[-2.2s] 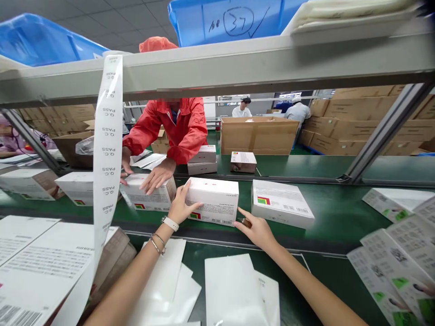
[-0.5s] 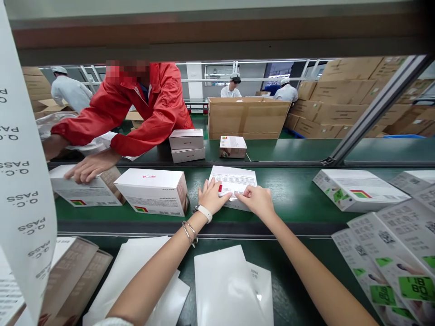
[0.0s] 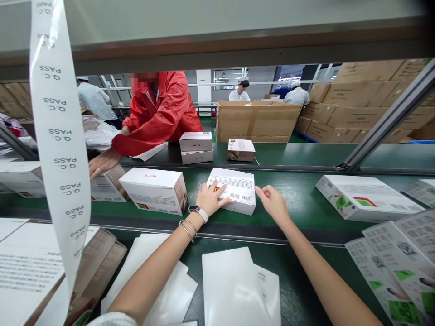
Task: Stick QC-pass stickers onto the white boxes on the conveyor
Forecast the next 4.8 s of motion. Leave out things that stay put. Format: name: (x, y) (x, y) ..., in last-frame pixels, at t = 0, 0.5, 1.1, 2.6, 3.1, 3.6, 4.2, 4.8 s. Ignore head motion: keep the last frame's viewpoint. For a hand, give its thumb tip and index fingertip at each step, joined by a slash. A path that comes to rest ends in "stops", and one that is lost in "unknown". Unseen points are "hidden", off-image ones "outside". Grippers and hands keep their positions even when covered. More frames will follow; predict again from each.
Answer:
white product box: (232, 189) (222, 187) (105, 186) stops
QC-pass sticker sheet: (268, 295) (268, 295) (268, 295) (245, 304) (253, 292) stops
blank white backing sheet: (230, 287) (230, 287) (230, 287) (139, 256) (152, 272) stops
left hand: (233, 201)/(228, 186) (210, 183)/(209, 177) (205, 201)/(199, 184) (132, 315)/(140, 274) outside/(244, 277) outside/(244, 274) (251, 218)/(256, 199) (249, 206)/(251, 201)
right hand: (256, 189)/(262, 198) (239, 190)/(238, 189) (262, 230)/(257, 223) outside/(247, 284) (253, 293)/(258, 293) (241, 308)/(250, 311) (270, 202)/(278, 205) (271, 191)/(278, 195)

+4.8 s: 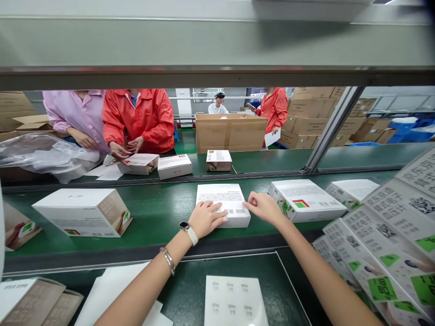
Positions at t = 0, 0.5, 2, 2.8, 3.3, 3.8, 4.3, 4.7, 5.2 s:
white product box: (222, 205) (212, 206) (74, 211) stops
white product box: (306, 199) (306, 199) (306, 199) (306, 199) (306, 199) (231, 207) (215, 199) (186, 199) (186, 199)
left hand: (225, 221)/(228, 214) (201, 214)/(197, 198) outside/(234, 291) (249, 230)/(253, 210) (240, 223)/(249, 213) (210, 203)/(210, 193) (196, 201)/(190, 182) (223, 272)/(224, 239) unknown
right hand: (245, 202)/(252, 205) (237, 198)/(236, 205) (236, 313)/(246, 312) (259, 212)/(266, 213) (260, 202)/(269, 206) (243, 198)/(241, 203) (236, 206)/(236, 196) (243, 270)/(248, 275) (239, 281)/(246, 284)

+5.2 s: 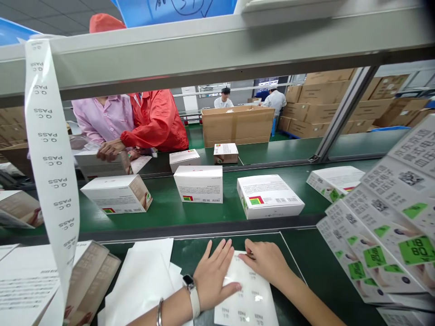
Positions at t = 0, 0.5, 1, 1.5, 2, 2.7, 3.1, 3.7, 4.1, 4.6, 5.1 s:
white product box: (269, 196) (269, 196) (269, 196) (269, 196) (229, 192) (134, 197) stops
right hand: (244, 253)/(251, 255) (268, 211)/(278, 213) (255, 204)/(264, 204) (257, 194)/(266, 199) (239, 192)/(236, 195) (247, 208)/(245, 205) (257, 252)/(260, 253) (256, 257)/(263, 261) (274, 215)/(284, 218) (263, 201)/(270, 201) (261, 189)/(269, 193)

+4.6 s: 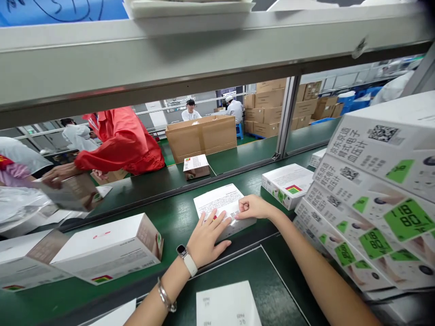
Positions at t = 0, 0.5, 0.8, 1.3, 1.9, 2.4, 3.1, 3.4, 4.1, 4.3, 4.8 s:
white product box: (223, 208) (223, 208) (223, 208) (185, 217) outside stops
white product box: (288, 185) (288, 185) (288, 185) (288, 185) (288, 185) (288, 185) (288, 185) (288, 185) (288, 185) (288, 185) (195, 229)
left hand: (230, 242)/(233, 219) (218, 236)/(228, 221) (201, 250)/(210, 246) (173, 221)/(161, 205) outside/(232, 298) outside/(237, 299) (228, 281)/(228, 247) (229, 243)/(232, 220) (222, 238)/(230, 222) (210, 243)/(224, 234) (179, 218)/(171, 203)
right hand: (237, 219)/(245, 215) (233, 204)/(242, 206) (231, 200)/(235, 206) (215, 208)/(215, 194) (242, 302)/(241, 291) (243, 315)/(253, 309) (250, 219)/(260, 217) (239, 217)/(246, 215) (235, 206)/(242, 210) (238, 200)/(241, 207) (214, 209)/(211, 207)

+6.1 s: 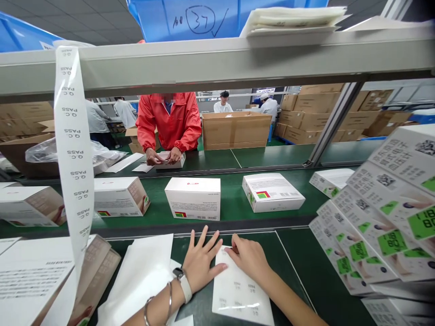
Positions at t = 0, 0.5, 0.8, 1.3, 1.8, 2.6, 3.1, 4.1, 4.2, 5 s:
white product box: (273, 191) (273, 191) (273, 191) (273, 191) (273, 191) (222, 188) (184, 189) stops
left hand: (225, 267)/(225, 241) (227, 259)/(227, 233) (241, 220)/(246, 203) (245, 209)/(252, 197) (234, 208)/(244, 196) (203, 189)/(201, 181) (196, 190)/(191, 180) (230, 298)/(226, 243) (230, 299)/(226, 243) (249, 212)/(253, 195)
right hand: (231, 247)/(235, 248) (255, 213)/(260, 216) (267, 195)/(273, 197) (255, 194)/(261, 194) (242, 205)/(242, 196) (232, 187)/(231, 190) (244, 196)/(238, 199) (225, 268)/(235, 267) (232, 257)/(242, 256) (258, 196)/(265, 196)

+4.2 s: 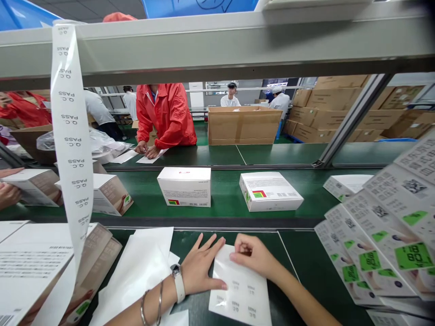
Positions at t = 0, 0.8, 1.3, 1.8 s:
white product box: (270, 191) (270, 191) (270, 191) (241, 181)
left hand: (226, 296)/(225, 240) (251, 210)/(257, 193) (241, 208)/(251, 195) (223, 207)/(229, 204)
right hand: (230, 255)/(241, 255) (262, 195)/(269, 196) (265, 184)/(272, 187) (255, 183)/(252, 187)

